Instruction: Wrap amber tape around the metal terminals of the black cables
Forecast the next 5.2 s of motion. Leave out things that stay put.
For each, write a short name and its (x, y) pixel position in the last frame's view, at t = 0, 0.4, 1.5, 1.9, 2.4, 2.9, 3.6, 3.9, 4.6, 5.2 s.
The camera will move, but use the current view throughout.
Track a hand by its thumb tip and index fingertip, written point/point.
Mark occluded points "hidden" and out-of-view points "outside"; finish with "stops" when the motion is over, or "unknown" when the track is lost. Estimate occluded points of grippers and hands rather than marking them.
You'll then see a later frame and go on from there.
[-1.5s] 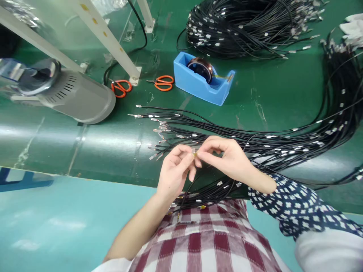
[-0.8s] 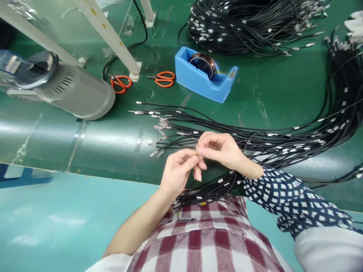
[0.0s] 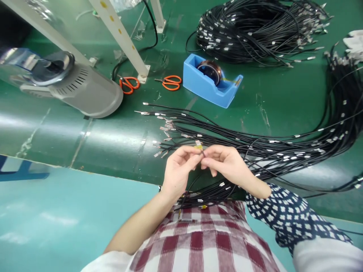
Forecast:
black cable with metal terminal: (204, 154) (205, 156) (196, 159) (196, 154) (197, 155) (193, 162) (202, 175) (211, 198) hidden hidden
black cable with metal terminal: hidden hidden hidden hidden hidden hidden (215, 157) (214, 165) (208, 163) (210, 165)
piece of amber tape: (200, 147) (201, 153) hidden hidden (195, 152) hidden hidden hidden hidden hidden
left hand: (199, 155)/(198, 154) (201, 151)/(206, 147) (194, 158)/(197, 155) (195, 148)/(197, 153) (189, 149)/(201, 145) (192, 159)/(194, 162) (193, 182)/(199, 175) (199, 205)/(205, 207) (208, 164)/(206, 166) (213, 165)/(210, 171)
right hand: (200, 164)/(201, 159) (206, 160)/(203, 165) (198, 163)/(198, 163) (196, 162)/(195, 168) (198, 157)/(203, 171) (194, 167)/(197, 169) (217, 161)/(220, 164) (217, 167)/(220, 171) (214, 162)/(212, 165) (212, 163)/(214, 167)

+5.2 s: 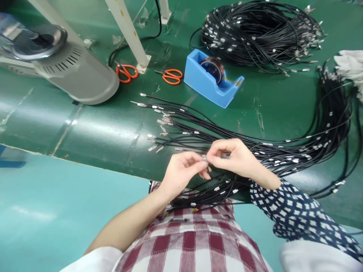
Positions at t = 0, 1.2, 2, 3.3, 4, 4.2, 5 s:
black cable with metal terminal: (206, 161) (206, 161) (209, 159) (209, 158) (208, 158) (207, 158) (216, 175)
left hand: (209, 161)/(206, 167) (209, 160)/(206, 165) (210, 156)/(206, 156) (212, 158)/(210, 161) stops
right hand: (208, 159)/(209, 164) (209, 158)/(210, 162) (219, 150)/(215, 148) (209, 151)/(207, 152) (212, 155)/(213, 160) (212, 155)/(212, 160) (243, 76)/(240, 79)

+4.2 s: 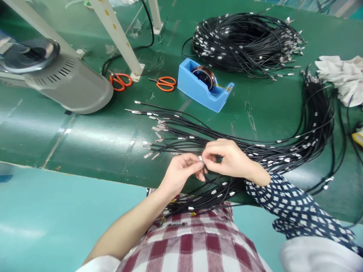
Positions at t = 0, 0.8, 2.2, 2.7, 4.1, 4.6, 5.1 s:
black cable with metal terminal: (202, 162) (211, 179) (210, 178) (213, 180) (207, 171) (207, 164) (208, 167)
piece of amber tape: hidden (229, 89) (227, 91) (229, 90) (212, 154) (213, 158) (209, 164)
left hand: (205, 163)/(203, 166) (207, 162)/(204, 164) (204, 161)/(202, 163) (208, 162)/(205, 163) (206, 160)/(204, 163) (207, 162)/(204, 159) (212, 169)/(212, 153)
right hand: (207, 159)/(207, 165) (232, 83)/(230, 86) (230, 92)/(233, 93) (231, 94)/(231, 96) (216, 154)/(210, 155) (215, 160)/(214, 162) (212, 164)/(212, 169)

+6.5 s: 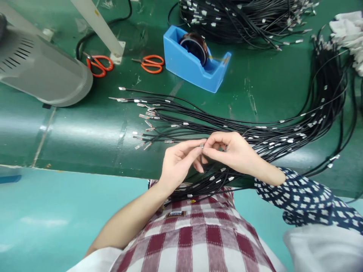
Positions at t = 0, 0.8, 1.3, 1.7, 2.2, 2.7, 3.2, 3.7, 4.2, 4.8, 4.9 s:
piece of amber tape: (202, 149) (199, 147) (198, 148) (200, 148) (199, 151) (195, 149) (201, 145) (204, 147) (200, 143) (198, 148) (197, 148)
left hand: (203, 148)/(207, 141) (202, 151)/(198, 145) (204, 152)/(198, 155) (205, 152)/(202, 154) (205, 155)/(198, 159) (201, 152)/(195, 153) (195, 147)/(195, 144) (204, 148)/(204, 147) (198, 149)/(199, 146) (197, 148)/(198, 149) (197, 148)/(198, 150)
right hand: (204, 150)/(207, 156) (202, 147)/(202, 152) (200, 146)/(199, 149) (200, 147)/(204, 151) (202, 152)/(204, 154) (206, 141)/(201, 134) (204, 152)/(203, 158) (206, 156)/(209, 166) (202, 155)/(206, 159) (200, 153)/(209, 159) (200, 153)/(207, 158)

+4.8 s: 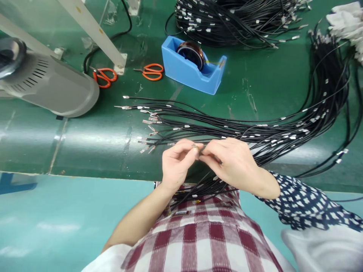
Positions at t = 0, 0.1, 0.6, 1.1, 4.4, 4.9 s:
black cable with metal terminal: (201, 151) (201, 151) (199, 150) (200, 149) (249, 145) (246, 152)
piece of amber tape: (199, 149) (198, 149) (197, 146) (196, 144) hidden (173, 139)
left hand: (198, 149)/(199, 150) (198, 149)/(199, 151) (199, 147)/(196, 153) (193, 142)/(200, 137) (334, 168)/(337, 171) (286, 176)/(285, 174)

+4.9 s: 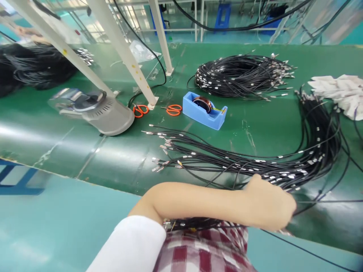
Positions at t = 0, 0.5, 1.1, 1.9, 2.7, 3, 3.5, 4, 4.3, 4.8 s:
black cable with metal terminal: (244, 184) (294, 192) (221, 188) (216, 188) (184, 185) (181, 183) (180, 184) (182, 182) stops
piece of amber tape: (180, 162) hidden hidden (174, 178) (179, 184) (179, 182) (179, 182) hidden hidden hidden
left hand: (282, 214)/(282, 212) (247, 198)/(243, 197) (194, 183)/(199, 180) (214, 187)/(210, 189) (174, 181)/(176, 188) (175, 180)/(174, 190) (176, 179)/(174, 190) (179, 175)/(176, 187) (182, 176)/(192, 173) (184, 177)/(191, 176)

